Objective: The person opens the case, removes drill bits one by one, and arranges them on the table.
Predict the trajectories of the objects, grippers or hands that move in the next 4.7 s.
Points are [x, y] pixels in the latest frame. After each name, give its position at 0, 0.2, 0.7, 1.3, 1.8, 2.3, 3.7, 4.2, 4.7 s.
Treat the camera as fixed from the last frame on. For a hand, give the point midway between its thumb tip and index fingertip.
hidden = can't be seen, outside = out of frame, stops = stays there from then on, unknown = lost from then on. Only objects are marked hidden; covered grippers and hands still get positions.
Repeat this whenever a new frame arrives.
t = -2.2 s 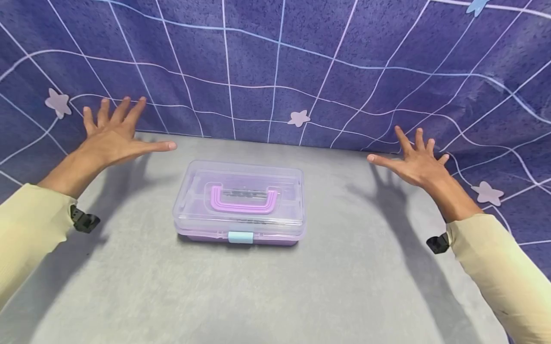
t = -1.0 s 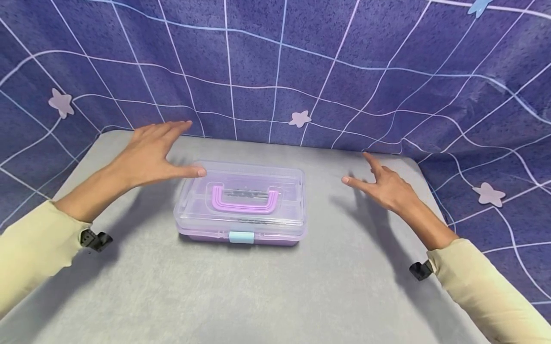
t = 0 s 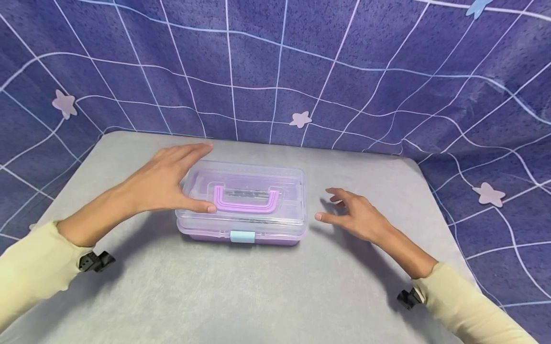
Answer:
left hand: [207, 176] [208, 180] [210, 183] [212, 189] unknown
right hand: [316, 201] [310, 211] [300, 235] [291, 252] [276, 252] [262, 251] [243, 242] [242, 245] [249, 252]

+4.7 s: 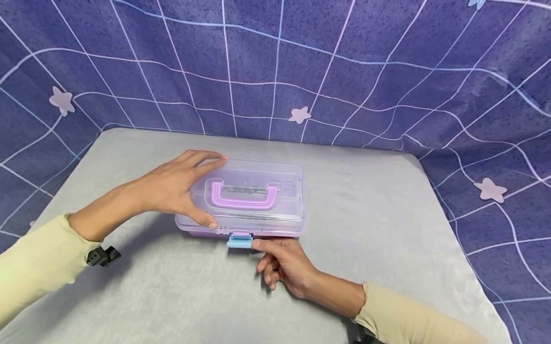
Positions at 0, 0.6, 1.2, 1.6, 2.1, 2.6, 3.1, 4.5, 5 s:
purple plastic case with clear lid: [241, 200] [241, 200] [241, 200] [241, 200] [240, 200] [240, 200] [241, 197] [241, 192] [242, 187]
left hand: [217, 191] [214, 189] [194, 185] [184, 186] [182, 189] [183, 190] [181, 182] unknown
right hand: [247, 249] [271, 259] [310, 218] [309, 202] [299, 200] [299, 201] [300, 194] [305, 164] [304, 150]

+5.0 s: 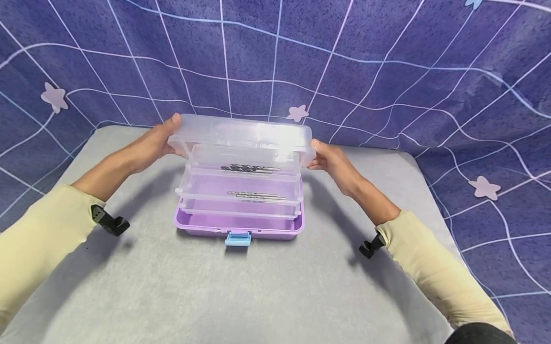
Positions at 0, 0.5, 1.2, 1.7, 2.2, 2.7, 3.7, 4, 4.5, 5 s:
left hand: [184, 122] [189, 112] [195, 115] [195, 118] [188, 118] [193, 124] [194, 139] [194, 144] stops
right hand: [302, 148] [301, 141] [300, 134] [298, 134] [300, 133] [297, 139] [294, 145] [291, 148] [292, 151] [295, 151]

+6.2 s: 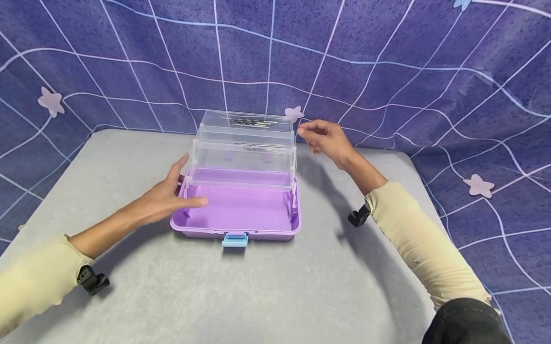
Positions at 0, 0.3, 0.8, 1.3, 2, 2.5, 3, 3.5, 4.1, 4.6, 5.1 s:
dark metal drill bit: hidden hidden hidden hidden hidden [256, 123] [256, 123] [256, 125] [259, 121] [261, 116] [265, 116]
left hand: [191, 175] [194, 190] stops
right hand: [293, 131] [289, 126] [282, 121] [274, 119] [269, 123] [269, 125] [268, 124] [267, 126] [271, 123] [275, 119] [279, 118]

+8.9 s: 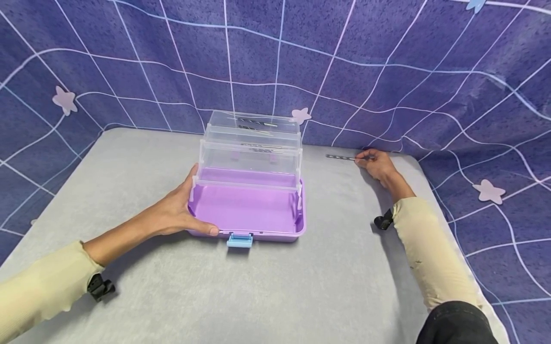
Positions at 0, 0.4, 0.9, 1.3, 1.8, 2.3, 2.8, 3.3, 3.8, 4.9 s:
right hand: [351, 160] [351, 158] [346, 151] [335, 144] [319, 131] [294, 122] [278, 121] [272, 124] [269, 127] [279, 122]

